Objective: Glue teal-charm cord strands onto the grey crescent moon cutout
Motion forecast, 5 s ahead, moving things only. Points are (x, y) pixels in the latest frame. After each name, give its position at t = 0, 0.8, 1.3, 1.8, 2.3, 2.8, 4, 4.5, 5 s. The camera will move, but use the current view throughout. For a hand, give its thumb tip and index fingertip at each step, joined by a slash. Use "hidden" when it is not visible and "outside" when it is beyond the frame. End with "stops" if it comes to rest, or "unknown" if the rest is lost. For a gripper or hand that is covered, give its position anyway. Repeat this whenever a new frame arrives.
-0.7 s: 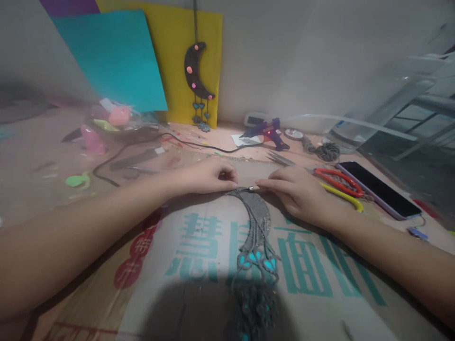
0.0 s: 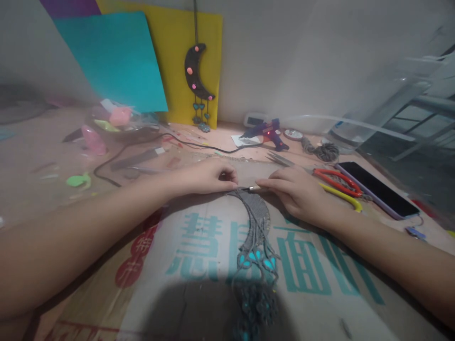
small metal-tipped craft tool: (255, 189) (273, 166) (264, 173) (261, 175) (262, 172) (260, 174) (260, 171) (259, 184) (255, 187)
left hand: (236, 187)/(233, 189) (236, 183)/(234, 186) (253, 172)/(248, 173) (241, 174)/(238, 179) (244, 171)/(241, 171) (237, 174)/(240, 174) (227, 160)/(223, 167) (228, 170)/(230, 167) (238, 186)/(238, 189)
right hand: (269, 190)/(256, 184) (289, 170)/(273, 164) (278, 178)/(265, 172) (275, 179)/(262, 174) (277, 177)/(264, 171) (276, 180)/(263, 174) (278, 178)/(265, 170) (273, 183)/(261, 181) (272, 186)/(258, 184)

